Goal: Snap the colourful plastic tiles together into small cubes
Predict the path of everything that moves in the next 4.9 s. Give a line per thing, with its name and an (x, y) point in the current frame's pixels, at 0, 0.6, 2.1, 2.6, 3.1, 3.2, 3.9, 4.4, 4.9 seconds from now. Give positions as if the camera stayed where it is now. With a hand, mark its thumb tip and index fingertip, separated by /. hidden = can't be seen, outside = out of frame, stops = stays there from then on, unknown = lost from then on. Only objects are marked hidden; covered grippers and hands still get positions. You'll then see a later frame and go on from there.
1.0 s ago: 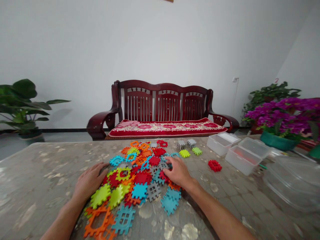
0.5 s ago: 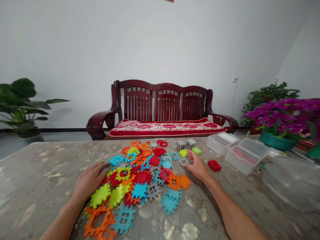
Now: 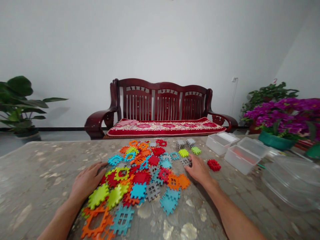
grey window tile: (186, 162) (188, 143) (180, 142) stops
red plastic tile: (164, 174) (164, 174) (164, 174) (167, 173) (185, 165) (190, 170) (194, 169) (214, 161) (214, 162)
right hand: (187, 166)/(188, 157) (185, 145)/(190, 138) (167, 162)/(165, 156) (167, 179)/(163, 163) (185, 159)/(181, 152) (190, 160)/(186, 154) (195, 170)/(195, 157) (213, 162)/(215, 152) (213, 167)/(218, 157)

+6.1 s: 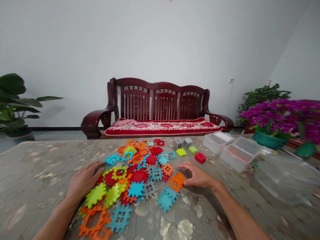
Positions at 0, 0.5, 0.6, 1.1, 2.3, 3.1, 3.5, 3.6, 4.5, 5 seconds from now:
solid orange tile: (179, 179) (183, 169) (185, 165) (188, 165) (189, 161) (189, 161) (189, 161) (189, 161) hidden hidden
orange window tile: (175, 184) (175, 184) (175, 184) (175, 184) (177, 182) (186, 168) (184, 171) (184, 171) (190, 159) (189, 160)
right hand: (185, 183)/(177, 168) (185, 174)/(183, 166) (188, 168)/(185, 165) (192, 168)/(188, 164) (176, 188)/(172, 179) (186, 171)/(184, 163) (186, 172)/(187, 170) (185, 173)/(188, 171) (193, 162)/(195, 158) (190, 163)/(193, 158)

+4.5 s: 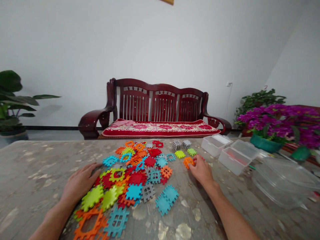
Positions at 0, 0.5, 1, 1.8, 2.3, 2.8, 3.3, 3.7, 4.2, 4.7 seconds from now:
light blue tile with round hole: (171, 157) (171, 157) (171, 157) (174, 161) (173, 163) stops
solid light blue tile: (170, 194) (170, 194) (170, 194) (170, 194) (170, 194) (170, 194) (170, 193) (176, 177) (180, 180) (179, 179)
right hand: (192, 164)/(193, 160) (188, 165)/(192, 161) (177, 164)/(171, 159) (181, 161)/(180, 154) (178, 167)/(174, 165) (177, 168)/(174, 167) (171, 206)/(167, 188) (185, 181)/(176, 172) (185, 182)/(183, 174) (185, 183)/(178, 174)

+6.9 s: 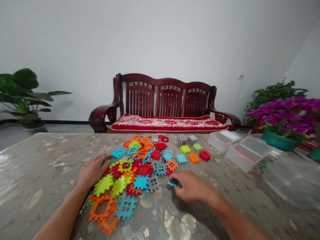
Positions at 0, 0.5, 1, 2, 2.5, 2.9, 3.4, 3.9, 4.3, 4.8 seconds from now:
solid light blue tile: (174, 183) (180, 177) (183, 168) hidden hidden hidden (181, 158) (181, 158) (181, 158) hidden
solid light blue tile: (167, 156) (167, 156) (167, 156) (167, 156) (165, 154) (166, 150) (182, 178) (184, 179) (186, 161) (181, 157)
right hand: (178, 185)/(171, 185) (181, 182)/(179, 170) (187, 172)/(180, 162) (174, 157)/(171, 150) (166, 157)/(166, 149) (170, 149)/(167, 148) (184, 174)/(178, 166) (186, 187)/(181, 173) (188, 168)/(185, 156) (183, 158)/(184, 149)

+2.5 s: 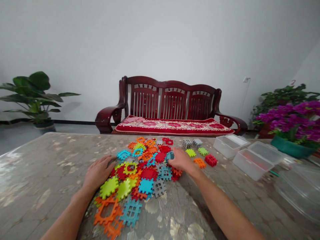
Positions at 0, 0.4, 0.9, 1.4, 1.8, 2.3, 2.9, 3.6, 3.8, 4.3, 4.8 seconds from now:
solid light blue tile: (170, 157) (172, 153) (188, 183) (189, 185) (192, 165) (187, 160) stops
orange grid tile: (177, 171) (177, 171) (177, 171) (177, 171) (177, 171) (177, 171) (177, 171) (175, 169) (174, 169) (175, 171) (190, 165)
right hand: (171, 160)/(170, 152) (175, 152)/(172, 151) (189, 179)/(184, 170) (192, 193)/(186, 178) (194, 172)/(191, 160) (188, 162)/(189, 152) (192, 167)/(179, 153) (179, 169)/(174, 159) (176, 174)/(172, 164) (176, 172)/(173, 162) (194, 171)/(185, 153)

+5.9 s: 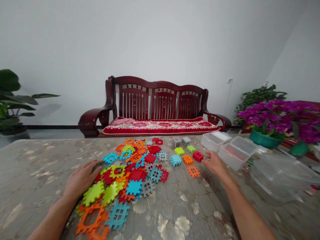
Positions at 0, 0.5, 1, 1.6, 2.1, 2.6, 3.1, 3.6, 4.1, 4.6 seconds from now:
grey grid tile: (162, 156) (162, 156) (162, 156) (162, 156) (162, 156) (165, 151) (203, 147) (202, 149) (201, 150) (187, 137)
left hand: (99, 166)/(101, 162) (99, 167)/(102, 162) (99, 167)/(102, 163) (99, 168)/(102, 163) (99, 167)/(102, 163) (99, 167)/(102, 163) (99, 167)/(102, 163) (99, 167)/(101, 163) (101, 158)/(105, 154) (106, 159)/(108, 156)
right hand: (201, 161)/(203, 155) (195, 157)/(191, 153) (182, 147)/(181, 151) (175, 146)/(176, 149) (163, 159)/(161, 149) (166, 155)/(162, 144) (202, 150)/(199, 141) (203, 150)/(201, 147) (204, 151)/(202, 148) (189, 139)/(188, 133)

